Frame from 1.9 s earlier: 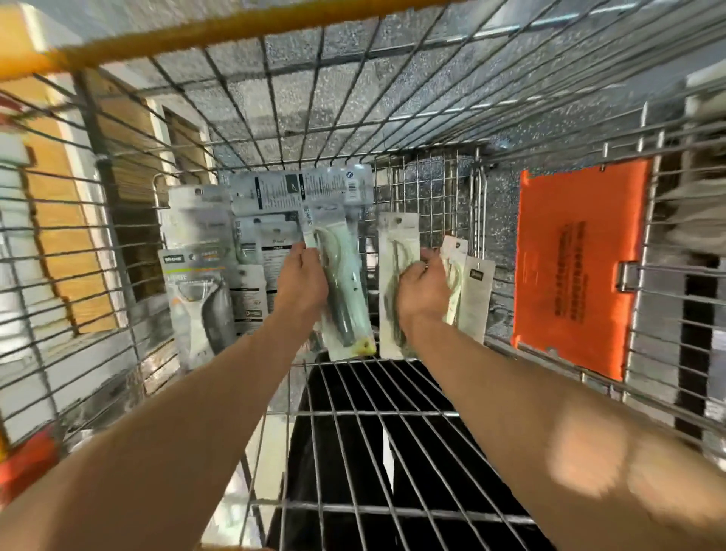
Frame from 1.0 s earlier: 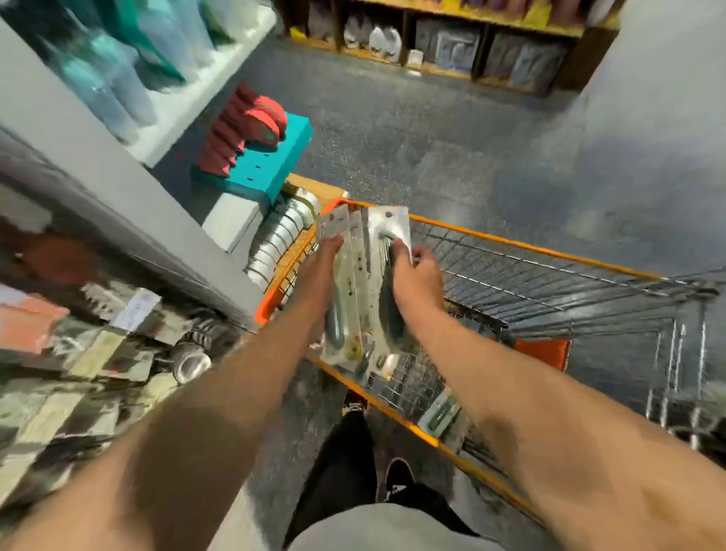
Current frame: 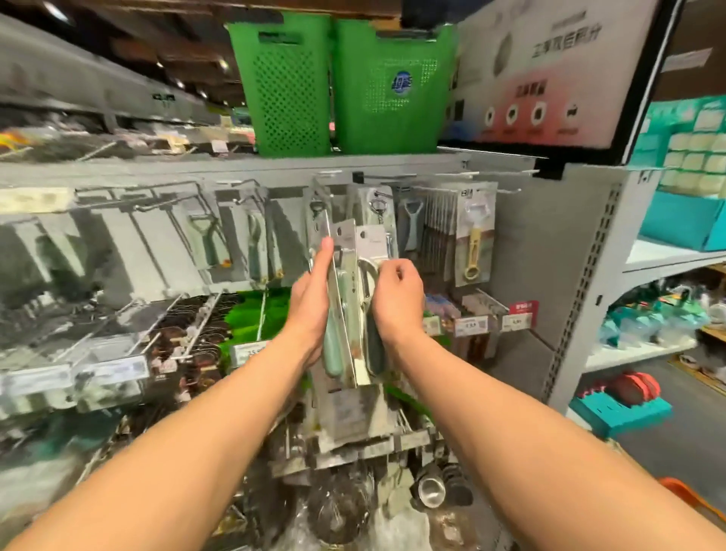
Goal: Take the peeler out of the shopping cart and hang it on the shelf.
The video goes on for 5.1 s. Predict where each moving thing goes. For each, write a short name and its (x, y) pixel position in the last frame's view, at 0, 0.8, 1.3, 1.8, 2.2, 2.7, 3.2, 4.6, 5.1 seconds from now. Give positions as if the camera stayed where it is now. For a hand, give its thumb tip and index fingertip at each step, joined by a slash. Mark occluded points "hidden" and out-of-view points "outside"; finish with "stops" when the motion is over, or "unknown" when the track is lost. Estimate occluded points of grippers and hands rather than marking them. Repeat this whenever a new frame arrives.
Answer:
packaged loop-head peeler with green handle: (372, 304) (166, 233) (194, 228) (178, 202) (178, 202) (178, 202) hidden hidden hidden
packaged loop-head peeler with green handle: (335, 312) (206, 269) (215, 264) (212, 272) (213, 284) (213, 270) (238, 267) (251, 251) (256, 244)
packaged green bottle opener: (351, 290) (220, 252) (227, 247) (224, 252) (218, 227) (205, 250) (192, 273) (226, 249) (233, 241)
left hand: (334, 241)/(355, 266) (179, 203)/(221, 229) (200, 207)/(228, 228) (195, 217)/(210, 232) (191, 226)/(183, 244) (168, 234)/(222, 242) (157, 235)/(199, 253) (203, 206)/(235, 225) (216, 205)/(238, 217)
right hand: (390, 264)/(377, 271) (261, 225)/(254, 227) (261, 223)/(258, 228) (256, 221)/(258, 222) (204, 236)/(213, 243) (218, 232)/(217, 238) (256, 233)/(254, 242) (265, 225)/(268, 220) (268, 223)/(269, 222)

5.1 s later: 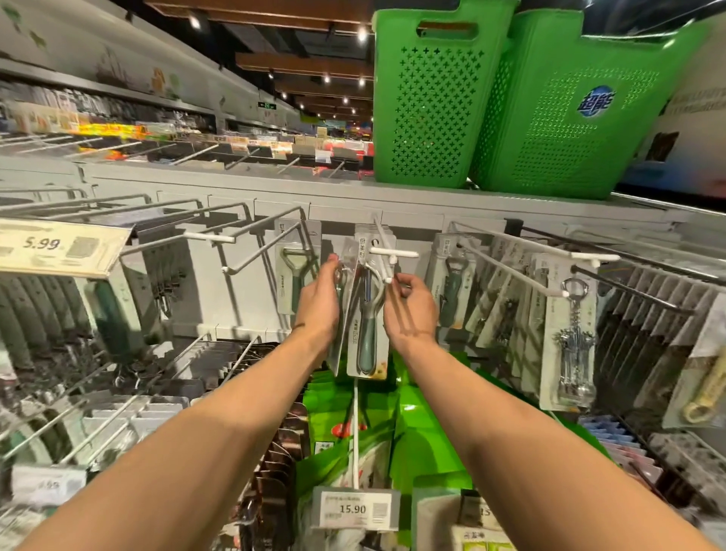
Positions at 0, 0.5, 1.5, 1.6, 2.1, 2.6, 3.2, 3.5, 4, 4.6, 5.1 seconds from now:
packaged green bottle opener: (343, 304) (345, 342) (546, 382) (547, 377) (526, 363) (479, 312) (455, 289) (457, 291) (457, 291) hidden hidden
left hand: (332, 254)/(354, 269) (330, 284)/(346, 309) (536, 341)/(539, 331) (536, 339)/(536, 329) (508, 329)/(501, 320) (464, 281)/(476, 276) (437, 269)/(455, 274) (467, 286)/(475, 285) outside outside outside
right hand: (391, 283)/(390, 279) (371, 304)/(364, 318) (616, 345)/(582, 345) (612, 342)/(584, 344) (567, 342)/(559, 327) (497, 310)/(496, 278) (472, 288)/(470, 266) (505, 307)/(498, 296) outside outside outside

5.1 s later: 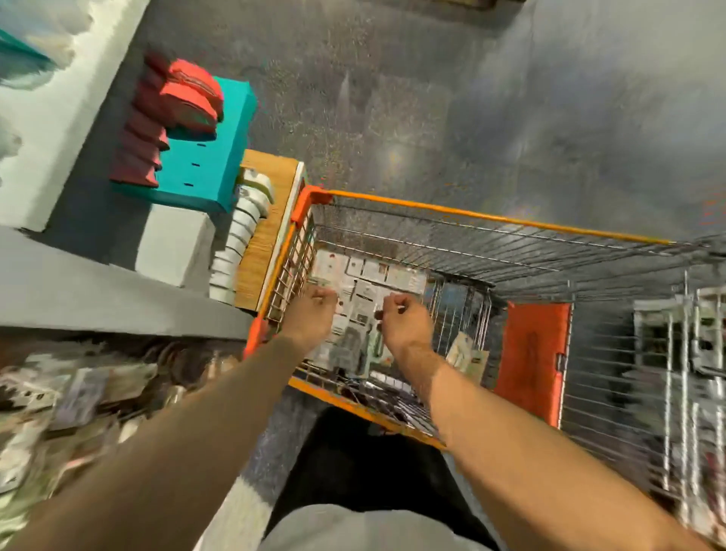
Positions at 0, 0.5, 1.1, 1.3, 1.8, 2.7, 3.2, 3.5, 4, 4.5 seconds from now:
white Y-peeler on gray card: hidden (318, 299) (337, 315) (345, 318) (350, 318) (351, 323) (366, 314) (373, 304) (387, 300) hidden
packaged loop-head peeler with green handle: hidden hidden (371, 320) (371, 322) (367, 319) (370, 327) (384, 321) (383, 324) (399, 321) (401, 295)
packaged green bottle opener: hidden hidden hidden hidden hidden (336, 314) (356, 321) (367, 330) (374, 331) (369, 310)
left hand: (333, 291)/(333, 294) (333, 317)/(318, 320) (336, 326)/(333, 315) (333, 321)/(330, 310) (338, 322)/(342, 316) (334, 319)/(323, 305) (351, 318)/(349, 317) (360, 320)/(367, 322) (365, 318)/(365, 315) (355, 290)/(357, 298)
right hand: (391, 298)/(387, 301) (372, 333)/(373, 337) (368, 334)/(374, 339) (373, 334)/(378, 337) (365, 325)/(374, 324) (364, 327)/(379, 324) (375, 320)/(386, 324) (379, 315)/(390, 322) (386, 322)/(399, 326) (394, 287)/(410, 297)

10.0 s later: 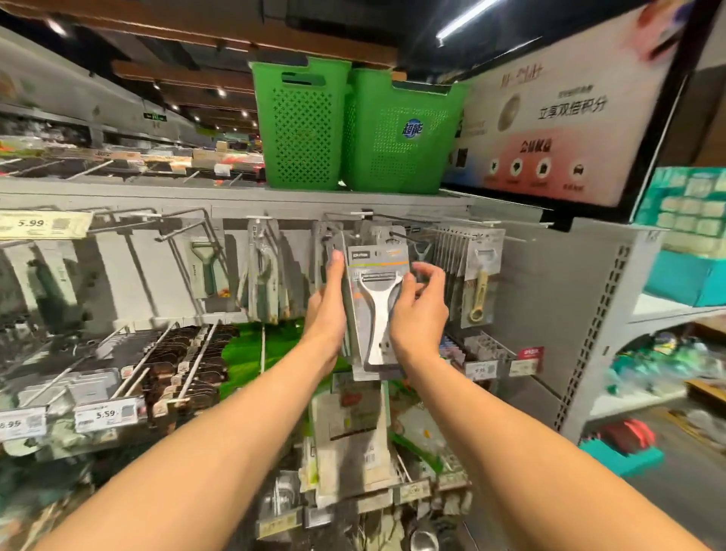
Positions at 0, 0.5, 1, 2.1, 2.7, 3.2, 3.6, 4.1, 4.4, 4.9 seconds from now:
white Y-peeler on gray card: (378, 307) (480, 295) (484, 283) (436, 255) (423, 260) stops
packaged green bottle opener: (346, 298) (475, 284) (490, 271) (448, 255) (461, 273) (454, 296) (391, 286) (372, 281) (368, 280) (351, 264)
left hand: (341, 251)/(367, 291) (459, 243)/(469, 279) (476, 235)/(479, 270) (435, 223)/(424, 244) (457, 242)/(422, 253) (426, 270)/(428, 275) (361, 258)/(375, 260) (353, 254)/(353, 264) (352, 254)/(336, 261) (324, 261)/(331, 252)
right hand: (416, 273)/(413, 270) (504, 262)/(508, 260) (505, 254)/(509, 251) (435, 256)/(436, 250) (470, 250)/(457, 259) (455, 274)/(448, 277) (397, 262)/(389, 264) (379, 258)/(374, 262) (377, 266)/(373, 260) (357, 260)/(352, 246)

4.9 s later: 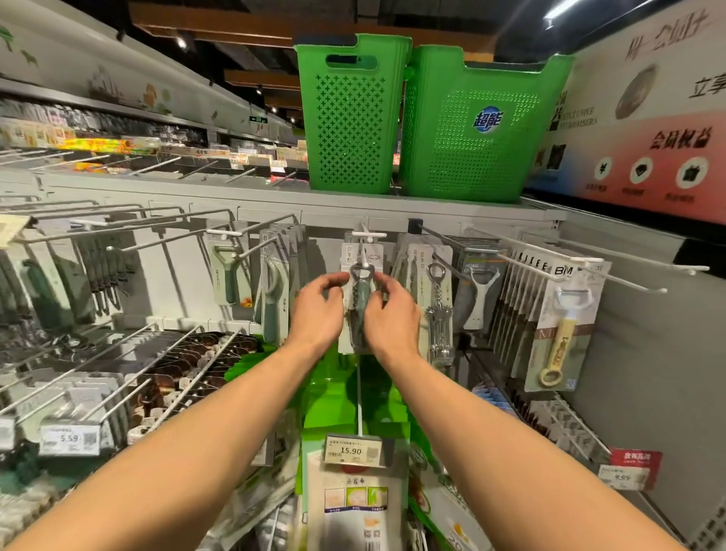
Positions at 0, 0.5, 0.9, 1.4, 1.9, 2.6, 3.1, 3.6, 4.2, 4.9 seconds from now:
packaged green bottle opener: (361, 298) (351, 279) (352, 276) (354, 291) hidden hidden hidden hidden hidden hidden
left hand: (333, 287)/(346, 275) (341, 269)/(347, 260) (343, 275)/(356, 262) (453, 361)/(465, 360) outside outside outside outside outside outside
right hand: (375, 291)/(374, 269) (368, 275)/(366, 260) (370, 281)/(366, 271) (495, 385)/(486, 371) outside outside outside outside outside outside

